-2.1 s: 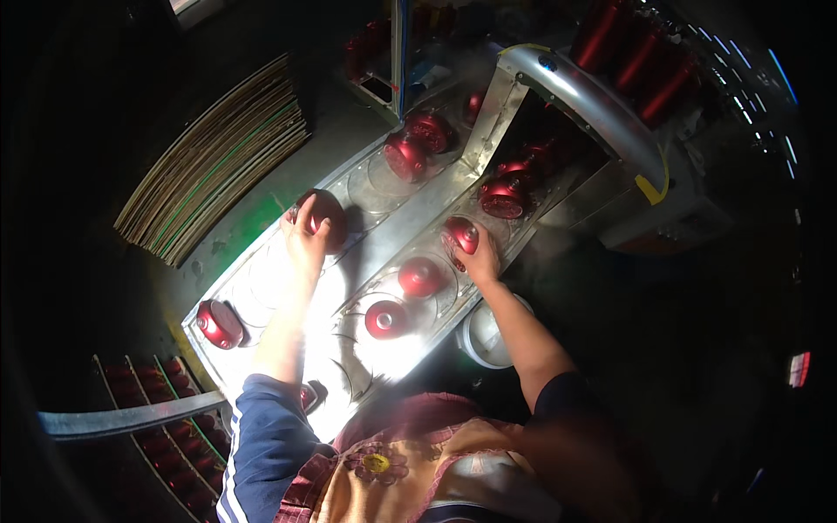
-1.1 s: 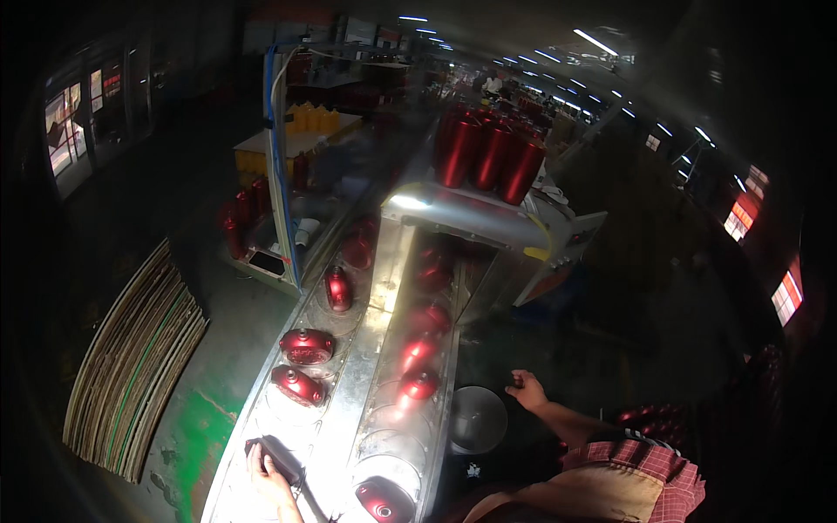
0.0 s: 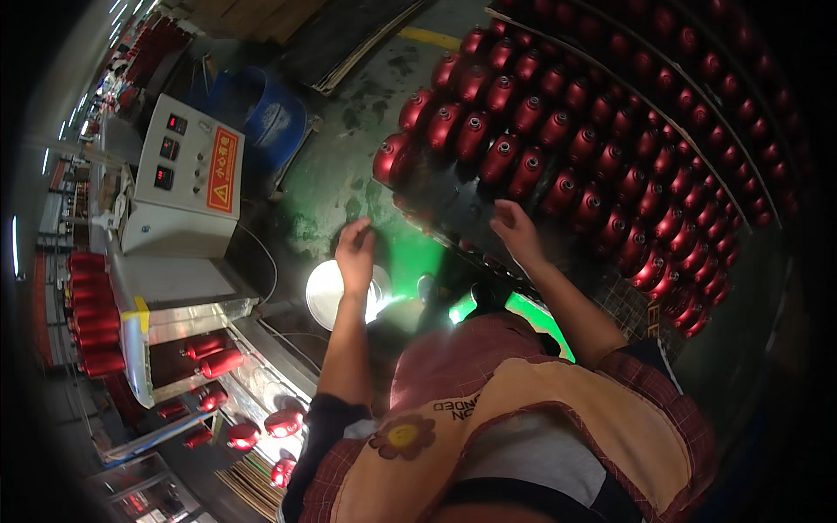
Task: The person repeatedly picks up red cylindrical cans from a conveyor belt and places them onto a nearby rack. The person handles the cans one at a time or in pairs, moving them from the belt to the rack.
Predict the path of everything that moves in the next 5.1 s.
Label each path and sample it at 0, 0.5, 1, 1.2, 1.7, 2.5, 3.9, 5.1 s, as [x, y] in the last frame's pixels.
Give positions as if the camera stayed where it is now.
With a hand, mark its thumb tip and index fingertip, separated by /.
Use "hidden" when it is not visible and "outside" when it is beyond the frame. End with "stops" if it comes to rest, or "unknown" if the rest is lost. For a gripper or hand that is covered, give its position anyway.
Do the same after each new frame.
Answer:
round red bottle: [394, 160] [393, 143] [355, 227] [314, 301] [284, 312] [287, 321] [271, 454] [228, 419]
round red bottle: [560, 194] [537, 164] [527, 205] [464, 229] [297, 257] [302, 257] [252, 395] [234, 374]
round red bottle: hidden hidden hidden hidden hidden [300, 450] [300, 450] [270, 406]
left hand: [370, 234]/[366, 219] [406, 167]/[409, 145] [364, 233]/[348, 210] [304, 303]/[290, 288] [276, 315]/[285, 294] [286, 325]/[293, 306] [272, 444]/[263, 451] [276, 411]/[268, 404]
right hand: [489, 220]/[495, 200] [516, 175]/[531, 145] [534, 213]/[542, 177] [487, 227]/[481, 190] [304, 239]/[289, 256] [307, 241]/[294, 260] [262, 389]/[238, 385] [362, 295]/[356, 272]

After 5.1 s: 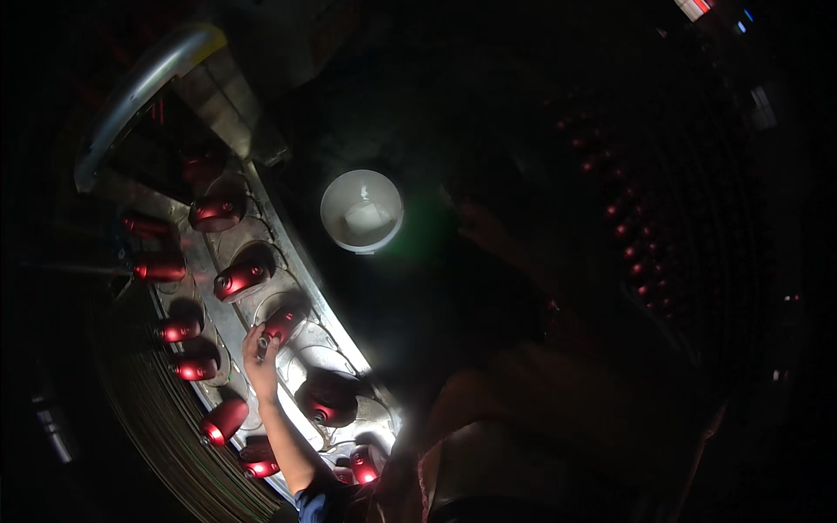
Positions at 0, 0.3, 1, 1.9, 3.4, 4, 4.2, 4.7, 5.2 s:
round red bottle: [279, 329] [288, 288] hidden hidden hidden hidden hidden hidden hidden
round red bottle: hidden hidden [583, 174] [388, 209] [584, 187] [586, 204] stops
round red bottle: hidden hidden [612, 216] [458, 189] [611, 228] [607, 233] stops
round red bottle: hidden hidden [617, 135] [617, 135] [617, 135] [600, 131] [595, 131] [509, 152] [379, 204]
round red bottle: hidden hidden [623, 151] [623, 151] [623, 151] [611, 146] [605, 150] [592, 151] [438, 180]
left hand: [276, 341]/[264, 327] [318, 269]/[315, 259] [579, 194]/[592, 186] [376, 198]/[388, 186] [583, 202]/[594, 188] [572, 151]/[584, 140] [571, 153]/[582, 143] [475, 149]/[460, 137] [353, 213]/[382, 196]
right hand: [458, 233]/[459, 209] [547, 247]/[551, 235] [598, 218]/[613, 203] [472, 166]/[448, 173] [601, 231]/[612, 219] [582, 157]/[590, 142] [577, 155]/[588, 141] [600, 162]/[592, 149] [443, 175]/[420, 176]

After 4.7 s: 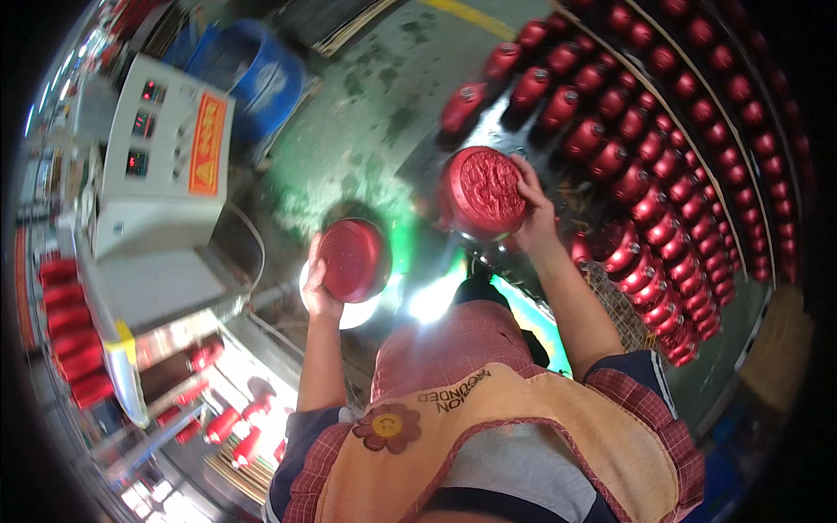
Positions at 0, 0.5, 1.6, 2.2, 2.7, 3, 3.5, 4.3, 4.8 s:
round red bottle: [353, 259] [293, 315] [448, 162] [464, 169] stops
round red bottle: [484, 192] [329, 277] [532, 146] [539, 166] stops
round red bottle: [462, 109] [462, 109] [462, 109] [468, 102] [432, 105] [343, 210] [295, 304] [343, 397] [281, 480]
round red bottle: [616, 245] [616, 245] [616, 245] [623, 242] [635, 243] [551, 236] [306, 280] [328, 322] [290, 488]
left hand: [323, 263]/[320, 234] [288, 316]/[303, 292] [449, 180]/[450, 153] [465, 126]/[470, 100] [429, 115]/[429, 86] [305, 214]/[305, 187] [290, 303]/[298, 287] [328, 413]/[328, 396] [279, 481]/[267, 488]
right hand: [517, 187]/[508, 158] [340, 259]/[320, 268] [520, 163]/[519, 143] [608, 248]/[627, 230] [627, 251]/[648, 234] [589, 245]/[591, 210] [343, 246]/[309, 258] [351, 266]/[338, 289] [322, 426]/[308, 437]

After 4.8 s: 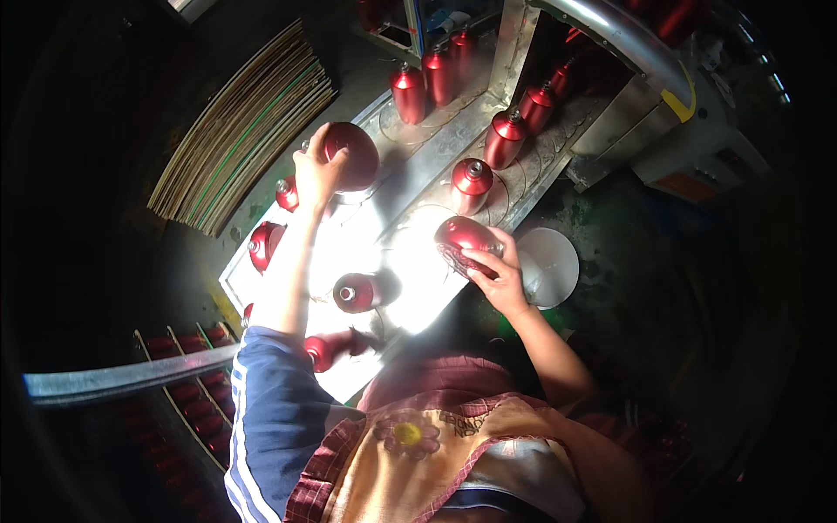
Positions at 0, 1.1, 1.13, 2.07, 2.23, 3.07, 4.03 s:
round red bottle: [634, 449] [634, 449] [634, 449] [644, 444] [656, 449] [597, 274] [514, 268]
round red bottle: [468, 246] [617, 344] [617, 344] hidden hidden hidden hidden
round red bottle: outside outside outside [549, 522] [549, 522] [639, 357] [648, 300]
left hand: [346, 152]/[327, 124] [608, 405]/[614, 399] [612, 428]/[618, 423] [631, 437]/[640, 450] [644, 440]/[656, 448] [587, 262]/[605, 279] [491, 250]/[490, 228]
right hand: [478, 272]/[472, 253] [562, 497]/[574, 499] [554, 509]/[566, 513] [550, 508]/[562, 520] [547, 513]/outside [644, 360]/[645, 339] [652, 299]/[637, 279]

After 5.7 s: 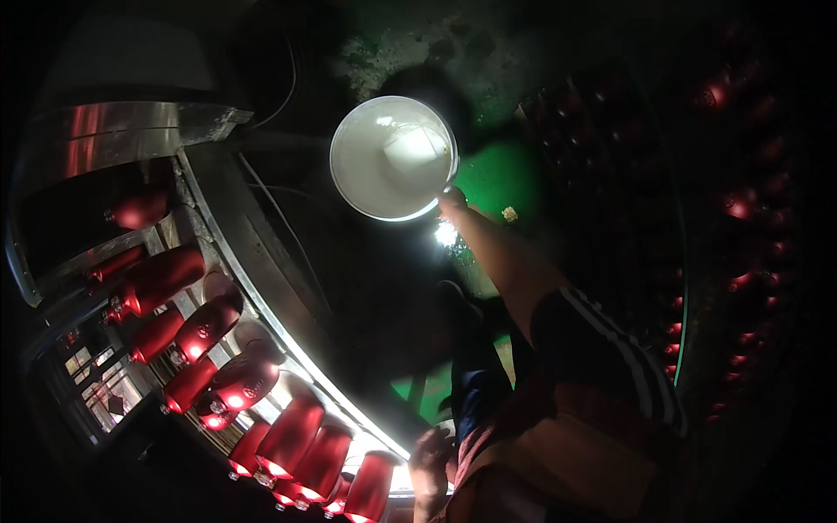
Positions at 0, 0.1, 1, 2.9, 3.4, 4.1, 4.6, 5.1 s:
white plastic bucket: [394, 158] [394, 159] [510, 254] [524, 266] stops
round red bottle: hidden hidden hidden [513, 248] [457, 252] [435, 277] [469, 267] [613, 274]
round red bottle: hidden hidden hidden [618, 234] [542, 214] [531, 196] [596, 231] [680, 312]
left hand: [432, 447]/[433, 433] [445, 446]/[443, 434] [516, 443]/[513, 431] [577, 383]/[612, 349] [501, 340]/[551, 328] [511, 404]/[572, 378] [560, 365]/[590, 339] [713, 375]/[724, 345]
right hand: [425, 189]/[437, 191] [427, 186]/[435, 187] [534, 303]/[534, 287] [719, 339]/[702, 329] [679, 328]/[654, 345] [674, 294]/[652, 284] [725, 342]/[712, 323] [728, 383]/[741, 378]

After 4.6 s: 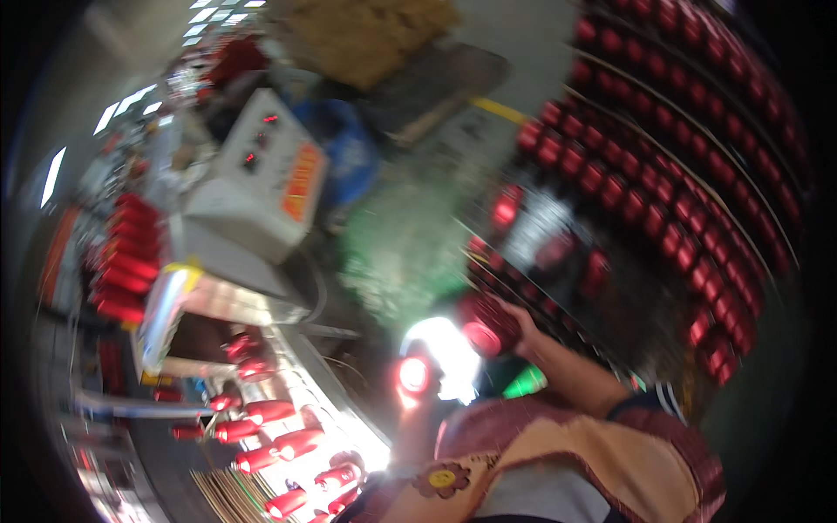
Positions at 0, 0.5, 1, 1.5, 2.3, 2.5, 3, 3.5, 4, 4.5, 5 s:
round red bottle: [416, 374] [522, 346] [565, 286] [561, 285] [561, 285] [561, 285] [561, 285] hidden hidden hidden hidden
round red bottle: [488, 323] [630, 344] [605, 308] [601, 309] [601, 309] [601, 309] [601, 309] hidden hidden hidden hidden
round red bottle: hidden [703, 329] [703, 329] [708, 322] [630, 353] [533, 373] [420, 379] [419, 405] outside outside outside
round red bottle: hidden [718, 357] [718, 357] [721, 352] [709, 363] [654, 355] [487, 329] [491, 327] [498, 347] [419, 426] [393, 509]
cylindrical red bottle: hidden hidden hidden hidden hidden hidden hidden [358, 496] [358, 496] [358, 496] [388, 520]
left hand: [404, 363]/[424, 351] [565, 339]/[564, 314] [629, 314]/[641, 294] [704, 346]/[716, 329] [624, 354]/[617, 319] [511, 373]/[519, 353] [411, 384]/[431, 361] [404, 414]/[414, 390] outside outside outside
right hand: [502, 303]/[477, 300] [665, 343]/[680, 327] [650, 328]/[658, 311] [712, 357]/[724, 344] [725, 366]/[726, 346] [681, 342]/[667, 321] [496, 320]/[469, 324] [489, 317]/[464, 335] [492, 332]/[469, 353] [405, 404]/[389, 411] [395, 503]/[379, 502]

